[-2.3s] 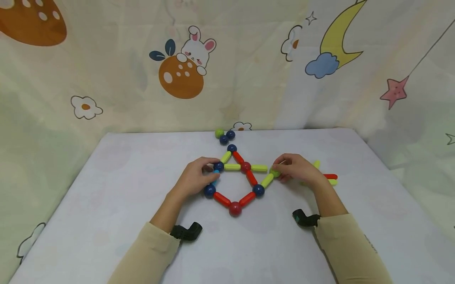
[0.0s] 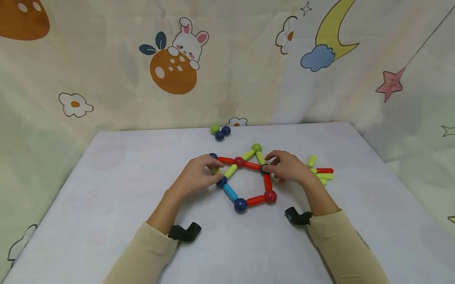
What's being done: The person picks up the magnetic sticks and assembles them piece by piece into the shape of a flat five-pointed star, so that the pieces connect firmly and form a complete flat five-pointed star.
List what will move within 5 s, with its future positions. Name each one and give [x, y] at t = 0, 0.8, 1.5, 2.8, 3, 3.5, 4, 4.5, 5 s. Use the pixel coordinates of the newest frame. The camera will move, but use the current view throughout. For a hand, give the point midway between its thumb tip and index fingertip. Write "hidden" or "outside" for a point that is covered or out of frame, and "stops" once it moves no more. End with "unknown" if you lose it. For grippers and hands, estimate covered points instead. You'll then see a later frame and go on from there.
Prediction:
magnetic stick and ball star frame: [244, 178] [238, 176] [235, 177] stops
green magnetic ball: [257, 148] [240, 145] [234, 144] stops
yellow-green magnetic stick: [311, 161] [311, 161] hidden [278, 157] [269, 160] [262, 164] stops
right hand: [266, 164] [258, 160] [300, 150] [280, 159] [271, 162] [263, 166] [269, 164] [304, 163] [309, 171]

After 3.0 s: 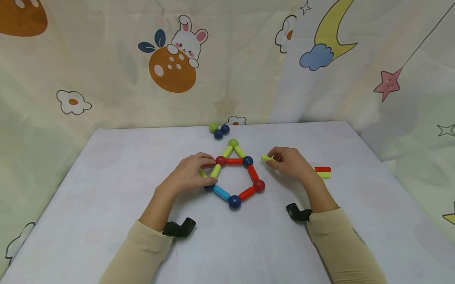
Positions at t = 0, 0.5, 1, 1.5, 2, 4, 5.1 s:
yellow-green magnetic stick: [308, 169] [308, 169] [308, 169] [308, 169] [304, 168] [269, 177] [269, 177]
right hand: [270, 161] [262, 165] [267, 163] [302, 162] [308, 170] [272, 178] [245, 141]

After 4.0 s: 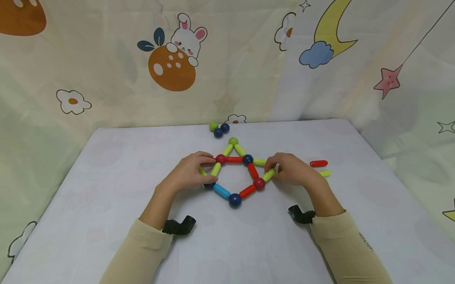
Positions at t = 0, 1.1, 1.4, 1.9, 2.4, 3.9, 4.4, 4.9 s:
dark blue magnetic ball: [218, 133] [218, 133] [218, 133] [218, 133] [218, 132] [236, 133] [264, 144] [278, 165]
right hand: [272, 176] [245, 139] [232, 131] [218, 127] [216, 135] [234, 132] [264, 143] [277, 162]

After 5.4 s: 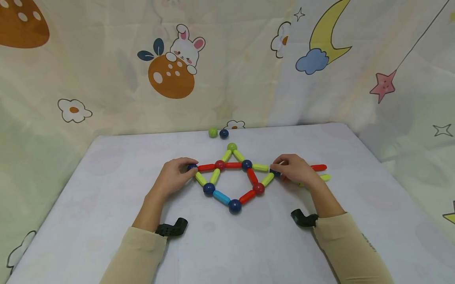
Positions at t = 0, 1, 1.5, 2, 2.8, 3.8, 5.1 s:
green magnetic ball: [232, 147] [214, 159] [212, 161] [204, 166] [193, 173] stops
yellow-green magnetic stick: [261, 167] [250, 161] [248, 159] [235, 154] [223, 154] stops
yellow-green magnetic stick: [268, 179] [262, 167] [260, 163] [246, 156] [235, 154] stops
dark blue magnetic ball: [276, 170] [262, 156] [257, 153] [241, 147] [228, 146] stops
red magnetic stick: [318, 167] [318, 167] [318, 167] [318, 167] hidden [312, 159] [255, 163]
left hand: [198, 167] [207, 188] [214, 170] [220, 170] [210, 175] stops
right hand: [274, 168] [265, 156] [264, 169] [254, 166] [297, 155] [310, 161] [255, 164]

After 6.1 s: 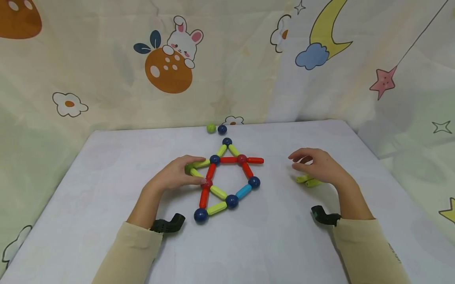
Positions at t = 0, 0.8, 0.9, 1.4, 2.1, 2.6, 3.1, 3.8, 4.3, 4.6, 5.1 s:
yellow-green magnetic stick: [314, 182] [313, 183] [312, 183] [306, 182] [273, 170] [264, 173] stops
right hand: [293, 163] [313, 183] [312, 185] [305, 184] [272, 170] [261, 173] [266, 170] [248, 133] [227, 120] [220, 120] [220, 129]

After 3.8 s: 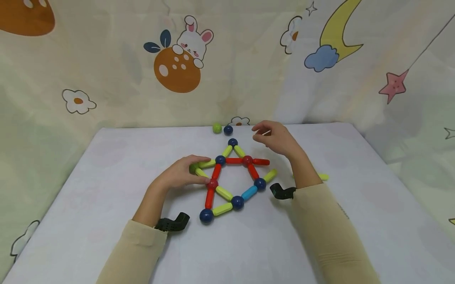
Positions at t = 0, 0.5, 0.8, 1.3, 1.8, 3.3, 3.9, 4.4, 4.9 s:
dark blue magnetic ball: [228, 130] [228, 130] [228, 130] [228, 130] [229, 118] [267, 142] [278, 160] [281, 166] [277, 165]
right hand: [255, 134] [235, 120] [227, 120] [226, 129] [227, 117] [268, 140] [276, 158] [279, 165] [275, 162]

